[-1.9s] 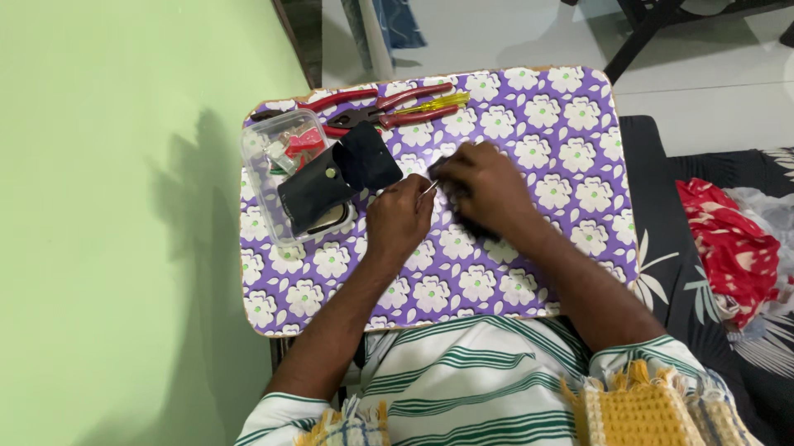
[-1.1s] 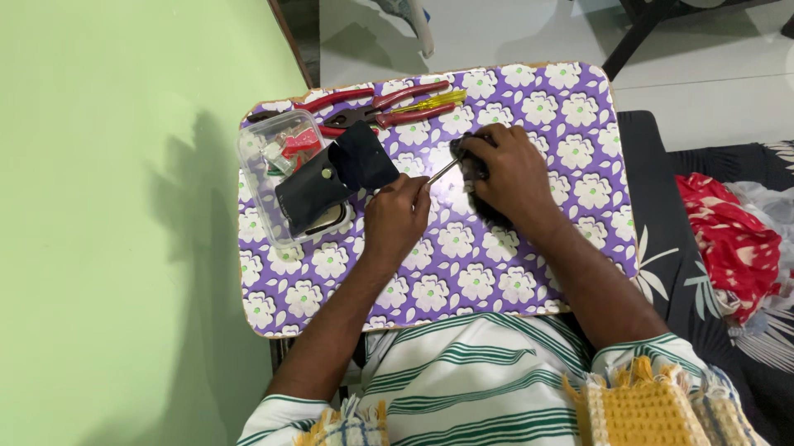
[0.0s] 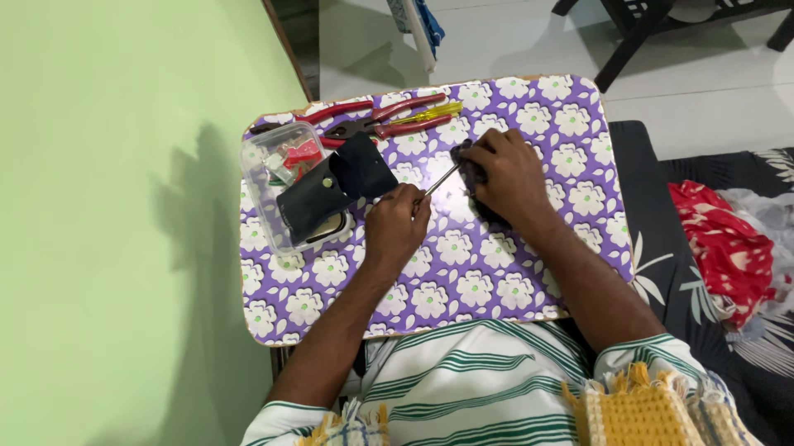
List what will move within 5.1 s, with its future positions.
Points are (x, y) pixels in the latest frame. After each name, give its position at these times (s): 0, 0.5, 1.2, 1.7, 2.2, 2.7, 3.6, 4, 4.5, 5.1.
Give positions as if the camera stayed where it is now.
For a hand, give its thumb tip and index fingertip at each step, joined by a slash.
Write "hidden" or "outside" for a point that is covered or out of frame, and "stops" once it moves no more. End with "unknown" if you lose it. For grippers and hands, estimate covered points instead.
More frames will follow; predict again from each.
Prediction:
black speckled cloth: (478, 183) (447, 200) (467, 181) (437, 199) (464, 203) (480, 184) (440, 195) (471, 182) (477, 184) (474, 160)
thin metal tweezers: (437, 185) (427, 193) (434, 186) (433, 189) (431, 193) (440, 184) (424, 190) (438, 183) (439, 184) (429, 165)
left hand: (429, 200)/(420, 202) (428, 198)/(421, 200) (427, 199)/(419, 202) (425, 202)/(418, 204) (429, 204)/(418, 208) (431, 199)/(419, 207) (423, 190)/(413, 204) (429, 193)/(420, 200) (431, 198)/(418, 204) (412, 188)/(419, 179)
right hand: (473, 174)/(464, 153) (450, 203)/(437, 182) (470, 186)/(457, 161) (446, 211)/(427, 189) (457, 192)/(435, 177) (479, 182)/(471, 155) (446, 204)/(435, 180) (475, 178)/(465, 152) (481, 171)/(468, 152) (464, 167)/(470, 144)

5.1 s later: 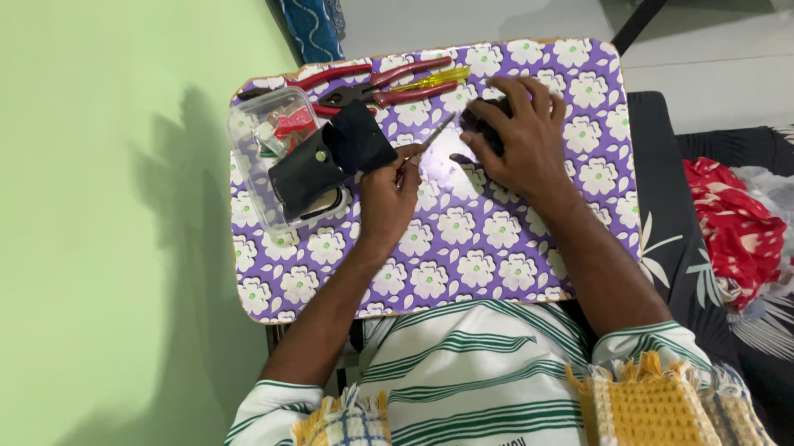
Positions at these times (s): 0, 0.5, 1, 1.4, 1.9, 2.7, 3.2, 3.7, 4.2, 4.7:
black speckled cloth: (490, 129) (511, 127) stops
thin metal tweezers: (433, 136) (440, 130) (443, 130) (431, 132) (431, 131) (436, 187) (432, 156) (389, 130) (407, 141) (406, 141)
metal nail clipper: hidden hidden (427, 182) (462, 244) (476, 293) (452, 123) (465, 111) (455, 125) (440, 152) (435, 158)
left hand: (415, 161)/(421, 152) (406, 149)/(430, 143) (404, 149)/(427, 147) (421, 164)/(423, 147) (424, 160)/(423, 148) (443, 171)/(413, 166) (426, 160)/(411, 169) (399, 167)/(419, 133) (439, 177)/(424, 148) (427, 163)/(419, 151)
right hand: (470, 139)/(478, 114) (427, 200)/(412, 187) (445, 171)/(434, 161) (443, 171)/(435, 161) (459, 291)/(447, 245) (468, 123)/(473, 108) (480, 115)/(485, 105) (466, 124)/(476, 113) (446, 157)/(449, 144) (448, 158)/(444, 146)

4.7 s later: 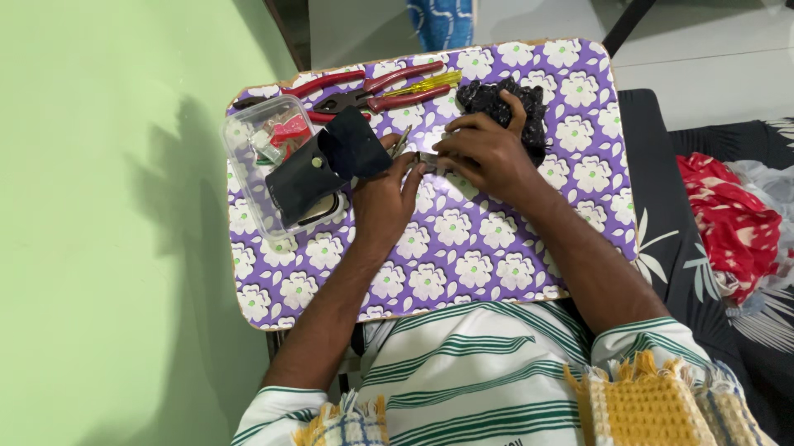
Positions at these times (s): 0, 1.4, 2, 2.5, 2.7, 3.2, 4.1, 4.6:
black speckled cloth: (504, 114) (487, 120) (460, 157) (440, 172) (473, 162) (472, 156) (457, 174) (467, 169)
thin metal tweezers: (399, 145) (404, 181) (402, 183) (404, 184) (405, 185) (399, 166) (401, 175) (399, 167)
left hand: (422, 167)/(414, 154) (431, 182)/(421, 156) (425, 186)/(424, 155) (429, 182)/(426, 166) (433, 177)/(427, 163) (427, 168)/(427, 173) stops
right hand: (442, 161)/(438, 149) (463, 139)/(457, 117) (461, 167)/(449, 129) (453, 174)/(442, 144) (467, 159)/(463, 130) (471, 158)/(458, 138) (452, 177)/(443, 150) (454, 158)/(444, 135)

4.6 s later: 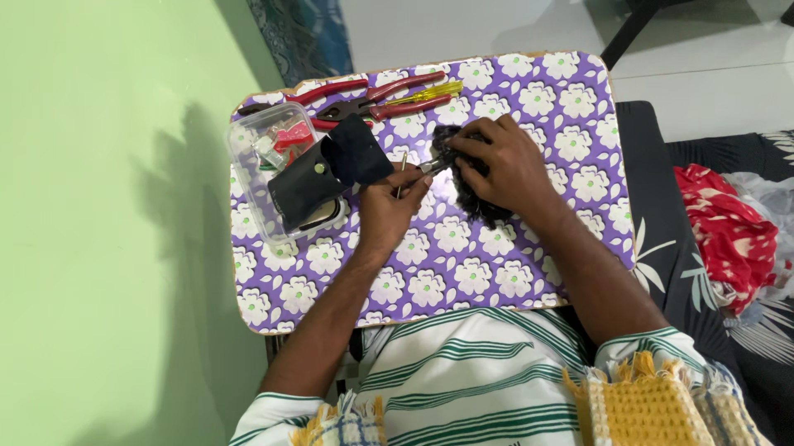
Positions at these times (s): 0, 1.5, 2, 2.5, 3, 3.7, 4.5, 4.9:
black speckled cloth: (469, 178) (439, 203) (455, 199) (456, 199) (439, 212) (451, 201) (461, 202) (464, 202)
thin metal tweezers: (402, 176) (403, 192) stops
right hand: (455, 168)/(446, 145) (441, 184)/(436, 163) (444, 169)/(444, 156) (452, 168)/(441, 145) (436, 187)/(425, 170) (443, 177)/(432, 165) (453, 172)/(442, 145) (461, 175)/(451, 155)

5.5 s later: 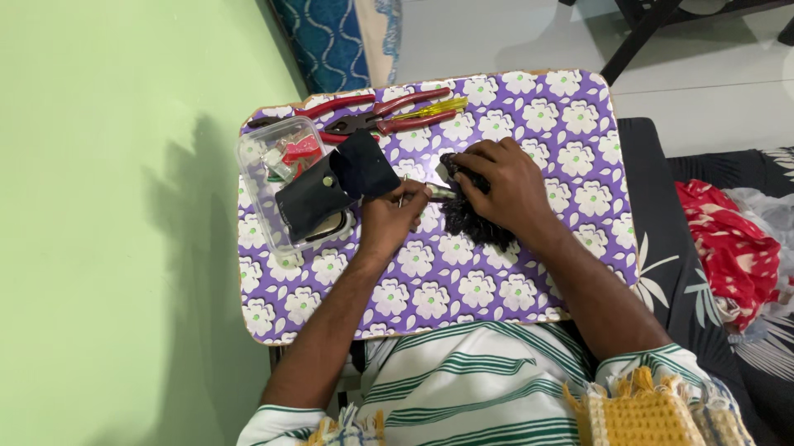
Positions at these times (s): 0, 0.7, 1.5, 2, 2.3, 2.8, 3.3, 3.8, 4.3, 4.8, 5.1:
black speckled cloth: (469, 208) (456, 208) (453, 204) (439, 216) (444, 213) (464, 206) (439, 217) (461, 207) (462, 208) (465, 204) (438, 226)
metal nail clipper: (438, 192) (429, 178) (430, 176) (427, 181) (425, 184) (435, 177) (420, 180) (436, 179) stops
right hand: (459, 178)/(455, 160) (450, 187)/(439, 168) (454, 175)/(447, 162) (443, 196)/(430, 181) (449, 188)/(435, 174) (455, 177)/(442, 165) (450, 191)/(429, 177) (460, 180)/(447, 169) (455, 182)/(447, 163) (460, 175)/(452, 159) (437, 200)/(426, 183)

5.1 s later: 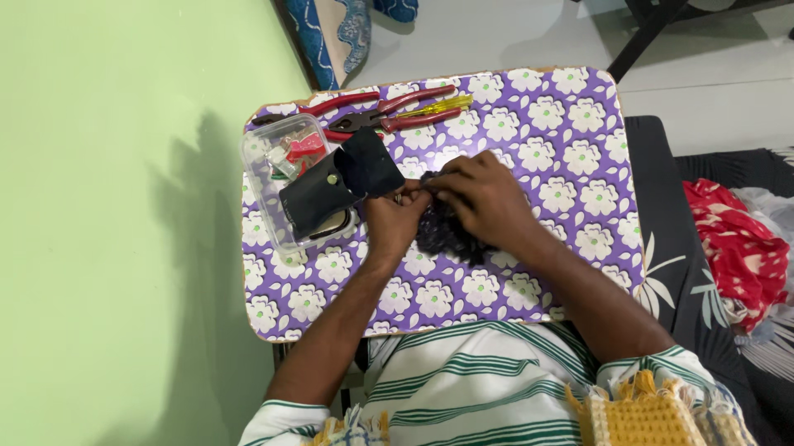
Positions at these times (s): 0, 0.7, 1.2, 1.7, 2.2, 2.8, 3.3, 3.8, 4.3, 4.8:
black speckled cloth: (444, 225) (447, 226) (471, 210) (472, 200) (451, 224) (468, 204) (448, 219) (468, 214) (466, 212) (448, 221)
right hand: (444, 199)/(433, 182) (447, 198)/(440, 185) (464, 180)/(457, 166) (468, 172)/(464, 160) (455, 192)/(445, 174) (473, 165)/(463, 153) (453, 193)/(444, 181) (462, 196)/(450, 166) (458, 191)/(448, 170) (445, 187)/(438, 175)

